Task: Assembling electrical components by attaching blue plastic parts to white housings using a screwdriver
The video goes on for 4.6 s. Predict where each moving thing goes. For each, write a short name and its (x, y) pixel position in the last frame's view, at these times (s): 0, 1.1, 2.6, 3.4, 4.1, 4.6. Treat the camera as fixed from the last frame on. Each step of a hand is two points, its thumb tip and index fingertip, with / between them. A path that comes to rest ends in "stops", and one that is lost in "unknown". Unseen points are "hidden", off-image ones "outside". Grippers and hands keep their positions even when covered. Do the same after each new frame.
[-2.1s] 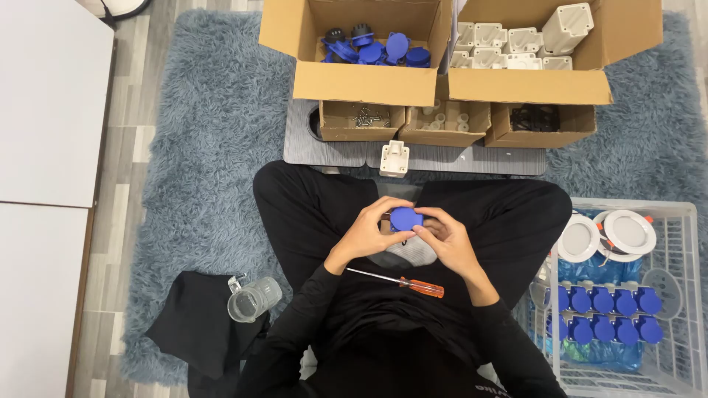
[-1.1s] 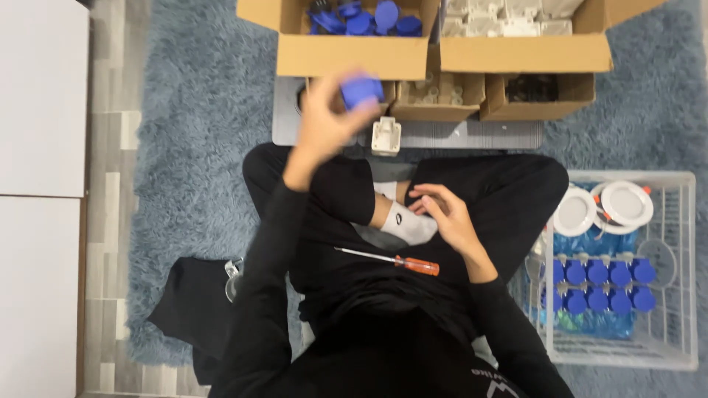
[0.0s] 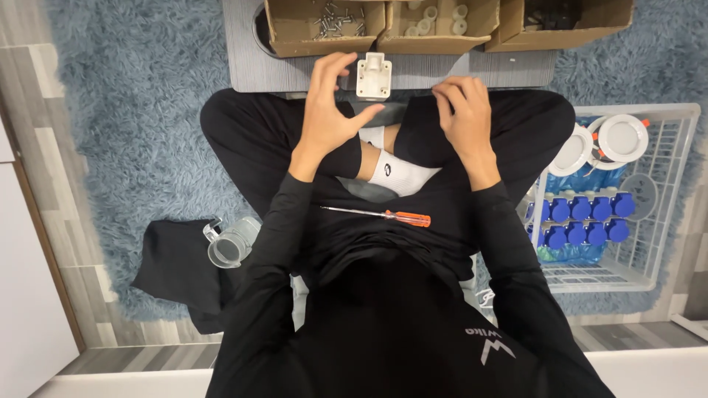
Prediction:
white plastic housing: (374, 77) (391, 100) (381, 107) stops
left hand: (379, 109)/(354, 56) (398, 126)/(386, 67) (392, 129)/(380, 89) stops
right hand: (435, 92)/(435, 89) (422, 80)/(419, 75) (389, 91)/(383, 88) (391, 94)/(385, 92) stops

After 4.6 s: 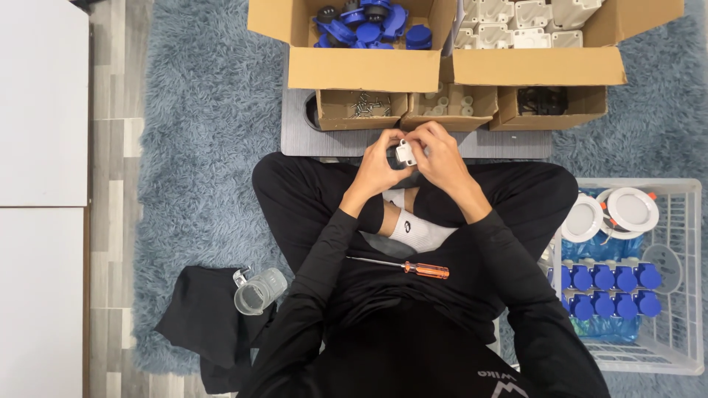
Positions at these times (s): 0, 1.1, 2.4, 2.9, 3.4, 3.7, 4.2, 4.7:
right hand: (413, 141)/(408, 140) (414, 140)/(409, 138) (426, 159)/(422, 156) (418, 155)/(413, 156) (417, 159)/(411, 159) (416, 159)/(410, 157) (418, 160)/(412, 158) (428, 154)/(425, 150)

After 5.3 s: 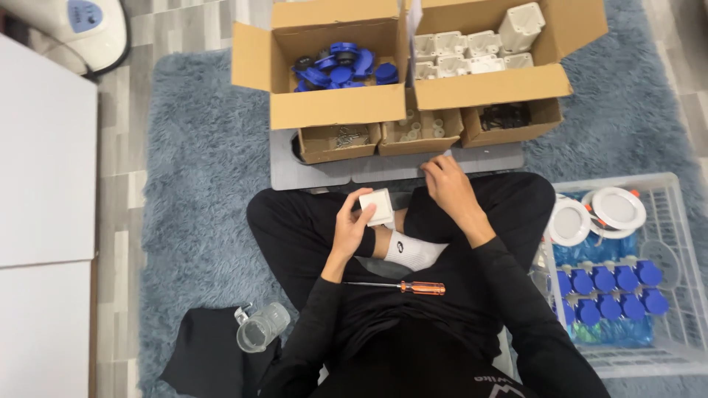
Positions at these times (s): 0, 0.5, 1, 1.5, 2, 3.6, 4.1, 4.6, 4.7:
white plastic housing: (376, 208) (395, 212) (390, 215) (387, 217) (388, 215) hidden hidden hidden hidden
left hand: (374, 207)/(371, 190) (398, 230)/(381, 190) (389, 230)/(382, 204) (386, 227)/(380, 201) (390, 231)/(382, 203) (393, 227)/(392, 210) (396, 223)/(396, 210) (404, 234)/(405, 221) (402, 234)/(403, 222)
right hand: (427, 170)/(423, 169) (400, 217)/(396, 198) (400, 219)/(397, 194) (396, 238)/(396, 192) (396, 232)/(395, 194) unknown

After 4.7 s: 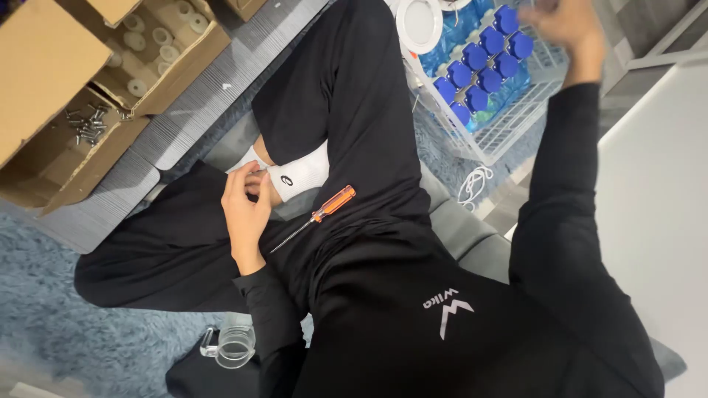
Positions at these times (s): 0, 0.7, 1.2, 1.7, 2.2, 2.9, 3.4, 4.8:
assembled white socket with blue cover: (460, 115) (449, 114) (464, 96) (344, 50) (175, 157) (158, 145) (168, 140) (178, 142)
left hand: (268, 178)/(259, 165) (257, 173)/(247, 160) (262, 174)/(252, 162) (253, 173)/(229, 150) (215, 153)/(175, 131) (171, 135)/(155, 114) (186, 125)/(165, 128) (174, 139)/(158, 131)
right hand: (521, 16)/(539, 8) (450, 103)/(454, 92) (473, 79)/(482, 71) (383, 39)/(391, 10) (225, 119)/(216, 103) (230, 80)/(224, 72) (194, 145)/(167, 107) (194, 148)/(172, 114)

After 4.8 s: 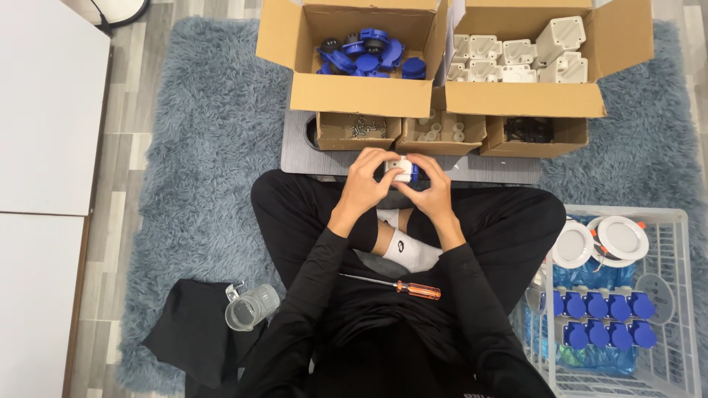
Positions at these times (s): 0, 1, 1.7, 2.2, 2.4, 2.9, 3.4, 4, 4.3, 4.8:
orange-handled screwdriver: (397, 285) (397, 285) (394, 283) (429, 224) (469, 206) (478, 190) stops
left hand: (399, 168)/(400, 158) (412, 281)/(409, 276) (397, 285)/(395, 278) (412, 219)/(414, 207) (403, 189)/(400, 165) (414, 171)/(409, 146) stops
right hand: (393, 181)/(407, 158) (391, 181)/(407, 156) (434, 245)/(432, 235) (451, 230)/(449, 220) (500, 212)/(498, 205) (513, 194)/(509, 189) (511, 188)/(504, 187) (504, 195)/(501, 185) (503, 192)/(504, 187) (504, 188)/(503, 184)

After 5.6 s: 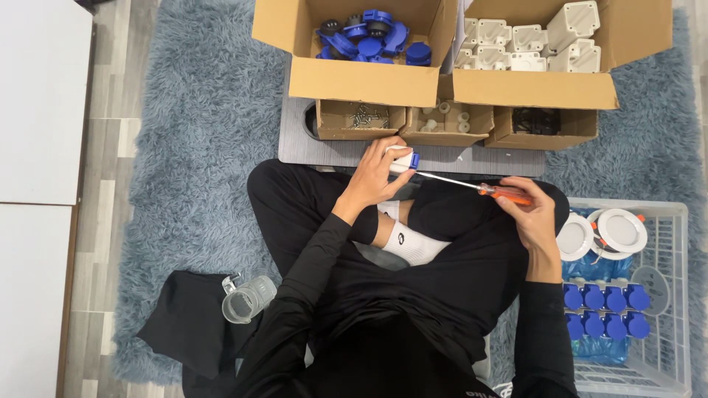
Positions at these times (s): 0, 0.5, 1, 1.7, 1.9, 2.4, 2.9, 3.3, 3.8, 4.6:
right hand: (501, 194)/(504, 181) (502, 195)/(508, 180) (505, 192)/(511, 177) (509, 185)/(503, 180) (510, 185)/(507, 179) (516, 182)/(507, 180) (513, 182)/(506, 178) (503, 193)/(508, 179) (504, 194)/(508, 185) (515, 196)/(516, 188)

